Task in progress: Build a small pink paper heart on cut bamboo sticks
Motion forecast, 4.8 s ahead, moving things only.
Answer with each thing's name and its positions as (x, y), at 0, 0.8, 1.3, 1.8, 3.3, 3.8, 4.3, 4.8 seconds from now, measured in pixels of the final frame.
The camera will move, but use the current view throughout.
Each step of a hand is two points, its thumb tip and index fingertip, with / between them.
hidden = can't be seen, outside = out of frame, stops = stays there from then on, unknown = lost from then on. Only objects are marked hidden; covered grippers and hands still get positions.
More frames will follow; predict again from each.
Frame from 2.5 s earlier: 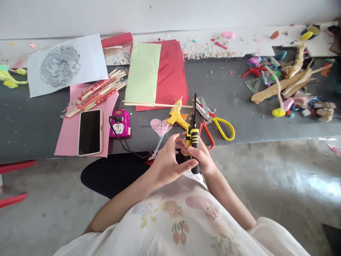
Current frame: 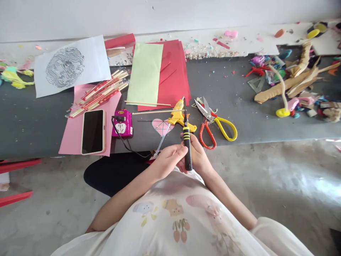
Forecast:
yellow and black pliers: (186, 135) (195, 136) (199, 140) (200, 145) (193, 144) (192, 134) (183, 139) (189, 138)
bamboo stick: (159, 112) (156, 114) (157, 116) (159, 123) (150, 130) (163, 107) (148, 113) (157, 118)
left hand: (190, 145)/(187, 161) (169, 123)/(169, 125) (168, 114)/(168, 115) (171, 122)/(171, 122) (169, 126)/(172, 124) (202, 173)/(195, 140) (196, 173)/(185, 147) (178, 145)/(178, 143)
right hand: (185, 137)/(183, 138) (199, 135)/(188, 137) (200, 151)/(190, 142) (204, 162)/(189, 145) (195, 160)/(185, 146) (184, 149)/(186, 133) (177, 155)/(179, 137) (183, 153)/(184, 138)

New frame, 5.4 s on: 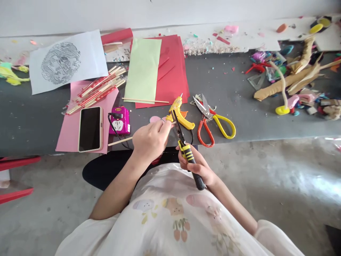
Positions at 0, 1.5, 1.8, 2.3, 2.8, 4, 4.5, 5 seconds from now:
yellow and black pliers: (185, 148) (181, 147) (181, 148) (180, 148) (186, 134) (183, 131) (187, 133) (192, 135)
bamboo stick: (141, 134) (139, 135) (141, 137) (141, 136) (156, 110) (156, 111) (153, 118) (153, 117)
left hand: (171, 127)/(166, 128) (166, 126)/(166, 127) (165, 127)/(166, 127) (163, 128)/(162, 128) (178, 144)/(170, 146) (190, 153)/(182, 164) (177, 137)/(177, 145) (167, 116)/(165, 116)
right hand: (187, 165)/(178, 149) (177, 166)/(175, 145) (178, 170)/(177, 145) (177, 169)/(177, 147) (180, 144)/(180, 135) (188, 133)/(181, 135) unknown

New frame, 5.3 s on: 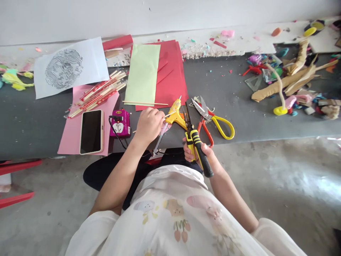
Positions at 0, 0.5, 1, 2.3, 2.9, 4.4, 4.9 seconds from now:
yellow and black pliers: (193, 138) (195, 144) (196, 144) (192, 144) (191, 144) hidden (178, 138)
bamboo stick: (152, 124) (154, 125) (151, 129) (144, 131) (144, 131) (149, 123) (154, 118)
left hand: (163, 118)/(163, 119) (164, 121)/(167, 119) (164, 126)/(169, 123) (162, 126)/(165, 125) (163, 126)/(165, 124) (162, 128)/(163, 122) (183, 169)/(188, 152)
right hand: (201, 144)/(185, 141) (208, 162)/(184, 145) (204, 159)/(184, 145) (202, 161)/(184, 147) (198, 158)/(183, 147) unknown

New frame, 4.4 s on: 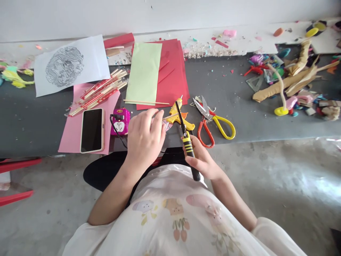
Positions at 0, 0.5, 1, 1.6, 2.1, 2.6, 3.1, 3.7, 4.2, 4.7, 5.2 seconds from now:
yellow and black pliers: hidden (180, 137) (182, 140) (182, 149) (187, 149) (194, 155) (192, 154) (182, 143) (182, 144) (194, 148) (191, 157)
bamboo stick: (151, 122) (155, 118) (153, 120) (154, 128) (150, 131) (154, 136) (154, 138) (154, 125) (154, 127) (153, 128) (157, 134)
left hand: (164, 128)/(165, 122) (184, 168)/(189, 152) (190, 178)/(185, 150) (189, 181)/(179, 159) (174, 165)/(175, 156) (168, 138)/(169, 131) (170, 136)/(169, 129) (188, 166)/(181, 175) (193, 169)/(185, 175) (164, 128)/(163, 126) (162, 133)/(163, 131)

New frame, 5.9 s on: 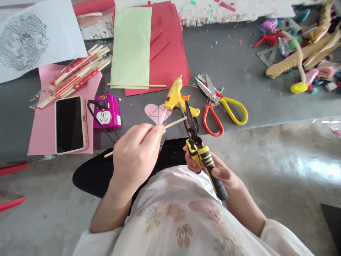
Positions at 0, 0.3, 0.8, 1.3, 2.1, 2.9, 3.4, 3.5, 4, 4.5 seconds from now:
yellow and black pliers: (200, 149) (199, 150) (197, 151) (196, 150) (195, 151) (189, 159) (189, 158) (190, 156) (196, 151) (212, 125)
bamboo stick: (146, 137) (144, 138) (142, 139) (142, 138) (142, 139) (145, 143) (147, 142) (148, 140) (144, 127) (140, 112)
left hand: (160, 133)/(163, 130) (159, 133)/(160, 131) (158, 134)/(160, 132) (157, 132)/(159, 130) (163, 132)/(160, 132) (162, 139)/(159, 143) (160, 138)/(159, 140) (160, 137)/(161, 135) (149, 124)/(154, 125) (139, 113)/(148, 115)
right hand: (213, 170)/(187, 151) (212, 177)/(187, 151) (209, 175)/(188, 154) (208, 175)/(192, 158) (202, 168)/(184, 150) (201, 174)/(181, 163) (204, 172)/(183, 164) (208, 172)/(182, 163) (229, 185)/(183, 160) (250, 153)/(189, 137)

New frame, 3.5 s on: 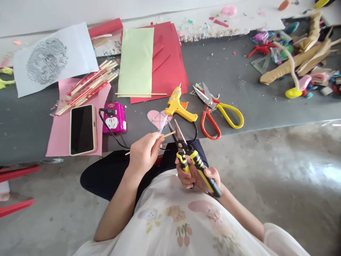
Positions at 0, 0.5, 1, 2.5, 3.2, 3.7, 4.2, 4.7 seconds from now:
yellow and black pliers: (189, 158) (191, 152) (204, 129) (192, 130) (185, 133) (179, 122) (174, 124) (170, 127)
bamboo stick: (151, 143) (147, 132) (144, 118) (146, 113) stops
left hand: (161, 140)/(162, 139) (151, 129)/(155, 130) (143, 120)/(150, 121) (168, 105)/(171, 102) (164, 106)/(166, 102) (164, 116)/(169, 128) (183, 139)/(178, 137) (178, 145)/(173, 145)
right hand: (205, 172)/(181, 164) (217, 180)/(180, 160) (234, 152)/(186, 140) (211, 144)/(181, 136) (187, 141)/(172, 135) (184, 130)/(181, 121) (188, 130)/(183, 119) (187, 130)/(180, 121)

